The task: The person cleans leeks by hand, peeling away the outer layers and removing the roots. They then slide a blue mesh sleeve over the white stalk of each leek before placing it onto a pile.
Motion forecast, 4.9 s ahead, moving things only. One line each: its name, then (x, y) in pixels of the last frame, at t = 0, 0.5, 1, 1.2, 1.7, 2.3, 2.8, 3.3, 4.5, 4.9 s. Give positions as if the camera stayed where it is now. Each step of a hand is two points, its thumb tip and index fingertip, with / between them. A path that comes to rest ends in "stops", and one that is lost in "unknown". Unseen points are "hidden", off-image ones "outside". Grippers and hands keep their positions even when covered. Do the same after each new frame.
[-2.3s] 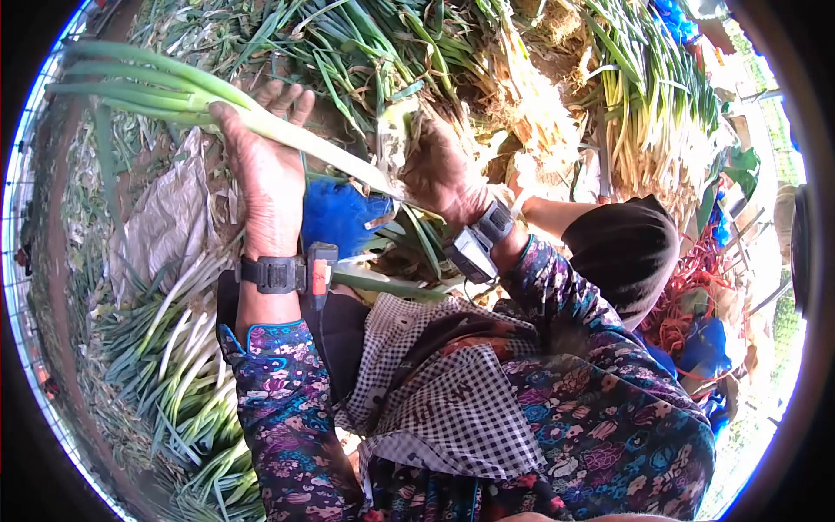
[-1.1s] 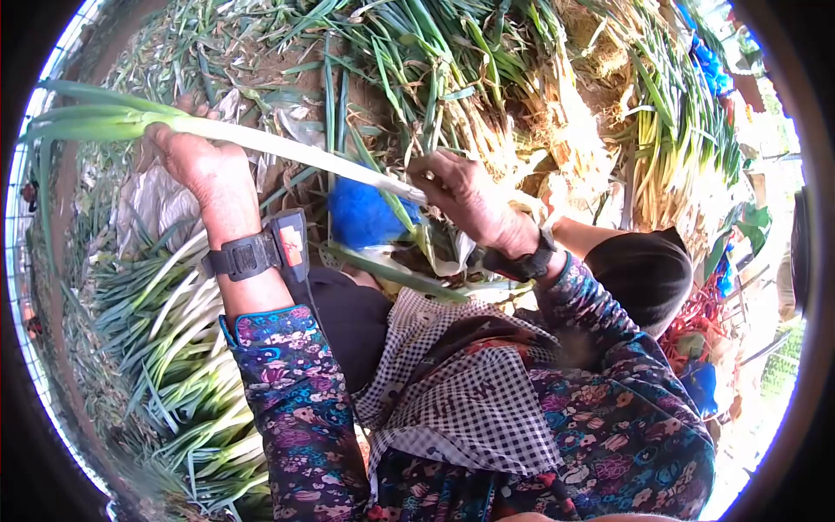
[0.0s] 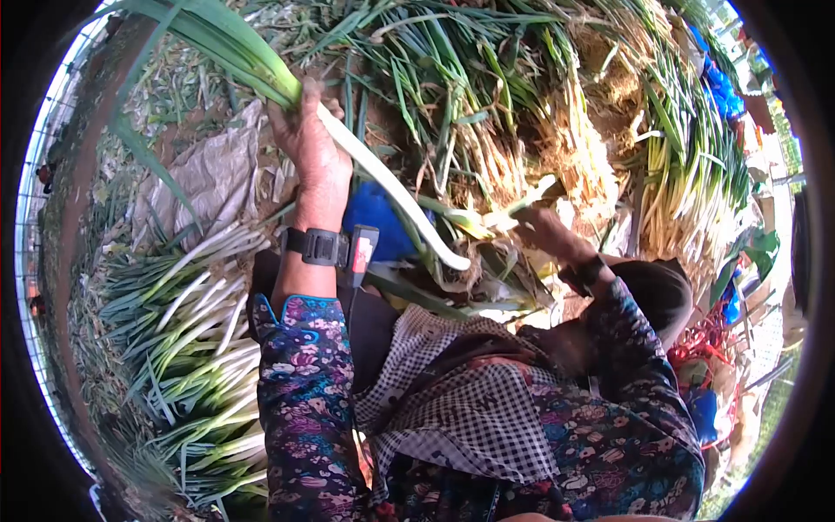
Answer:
leek with long white stalk: (333, 127) (484, 154) (493, 149) (468, 161) (520, 178) (456, 177) (333, 229) (157, 318) hidden hidden
blue mesh netting: (378, 219) (378, 219) (436, 160) (449, 158) (381, 162) (326, 158) (385, 225) (385, 225) (327, 203) (311, 193)
left hand: (315, 83)/(295, 82) (379, 167)/(358, 144) (431, 170)/(427, 165) (456, 142)/(465, 142) (427, 147)/(425, 146) (350, 155)/(325, 137) (293, 204)/(306, 197) (132, 313)/(126, 306) (383, 94)/(390, 97) (407, 96)/(411, 103)
right hand: (515, 227)/(515, 221) (490, 168)/(474, 171) (504, 184)/(492, 187) (495, 220)/(491, 228) (541, 227)/(524, 234) (500, 254)/(497, 244) (398, 298)/(396, 283) (500, 285)/(489, 282) (396, 173)/(397, 163) (540, 163)/(522, 162)

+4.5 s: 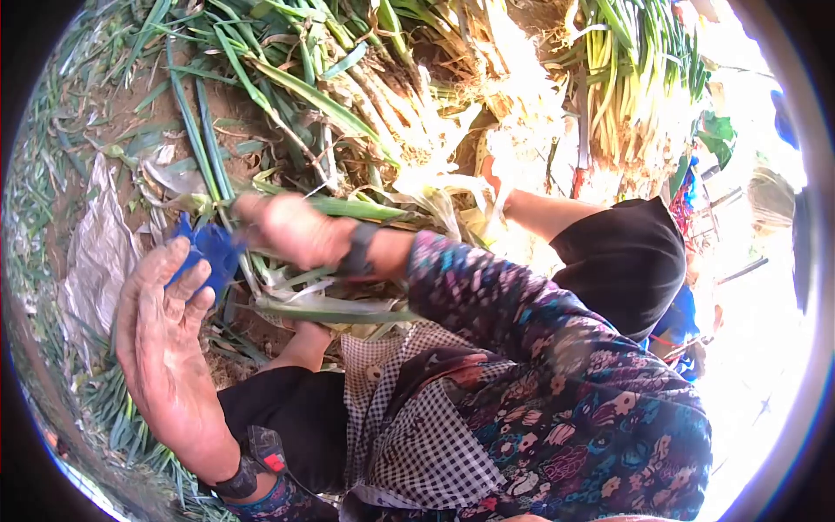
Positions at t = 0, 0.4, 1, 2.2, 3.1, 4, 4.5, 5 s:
blue mesh netting: (209, 254) (193, 245) stops
leek with brown-spotted stalk: (397, 46) (403, 38) (358, 135) (265, 507) outside (179, 480) (197, 501) outside
left hand: (137, 306)/(155, 248) (165, 279)/(188, 233) (207, 290)/(229, 250) (119, 313)/(111, 259) (115, 311)/(109, 267) (43, 355)/(42, 324) (46, 346)/(52, 310) (51, 402)/(41, 365)
right hand: (252, 238)/(247, 222) (454, 112)/(427, 111) (367, 163)/(355, 179) (243, 334)/(226, 302) (289, 344)/(297, 317) (437, 268)/(437, 264) (307, 316)/(306, 287) (346, 407)/(347, 410)

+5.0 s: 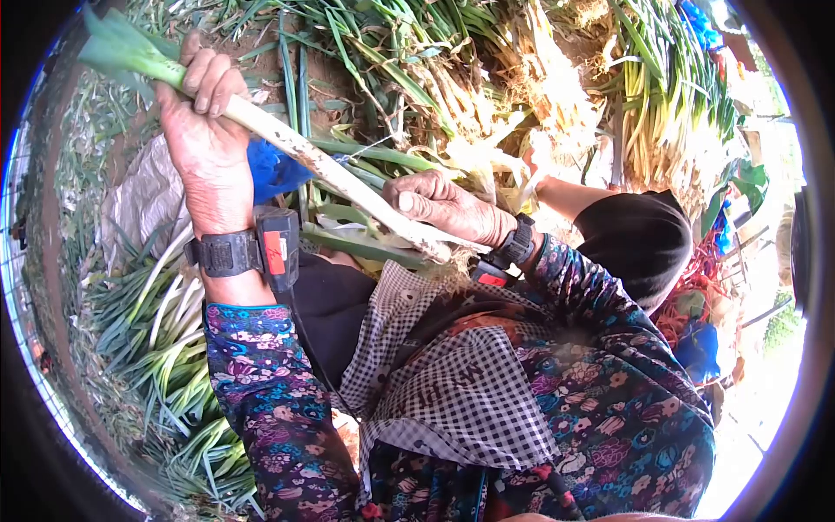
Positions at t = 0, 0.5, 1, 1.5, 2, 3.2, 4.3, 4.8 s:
blue mesh netting: (271, 170) (271, 170) (271, 170) (271, 170) (267, 164) (300, 143) (388, 64) (454, 114)
leek with brown-spotted stalk: (267, 128) (223, 151) (208, 160) (324, 99) (424, 103) (406, 92) (384, 81) (444, 59)
left hand: (159, 67)/(201, 29) (95, 124)/(131, 83) (98, 135)/(127, 98) (252, 57)/(302, 41) (297, 173)/(262, 154) (302, 136)/(299, 139) (345, 35)/(349, 30) (465, 72)/(460, 75)
right hand: (395, 203)/(389, 229) (431, 195)/(423, 173) (483, 227)/(479, 220) (369, 174)/(353, 179) (435, 157)/(424, 170) (446, 188)/(434, 206) (447, 193)/(446, 187) (559, 115)/(527, 115)

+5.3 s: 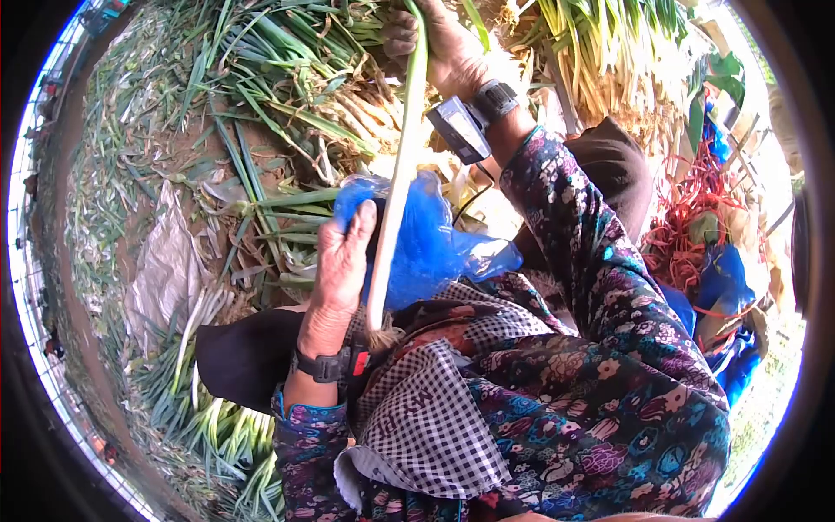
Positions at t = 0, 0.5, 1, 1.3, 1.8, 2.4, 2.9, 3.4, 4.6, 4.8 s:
blue mesh netting: (415, 241) (411, 200) (414, 281) (335, 292) (319, 240) (319, 240) (319, 240) (319, 240) (173, 239) (175, 251)
leek with brown-spotted stalk: (414, 104) (417, 114) (444, 120) (462, 85) (440, 127) (160, 403) hidden hidden hidden hidden
thick leek with muddy stalk: hidden hidden hidden hidden hidden hidden hidden (340, 94) (300, 151) (216, 138)
left hand: (369, 203)/(383, 213) (386, 161)/(396, 163) (409, 277)/(404, 266) (295, 268)/(288, 286) (297, 246)/(275, 212) (142, 405)/(141, 397) (146, 245)/(151, 222) (179, 191)/(194, 178) (195, 210)/(178, 206) (181, 191)/(188, 177)
right hand: outside outside/(414, 16) (447, 11)/(449, 29) outside (414, 21)/(418, 41) (358, 113)/(354, 117) (377, 156)/(380, 160) (363, 123)/(374, 120) (353, 210)/(364, 220) (319, 222)/(330, 222)

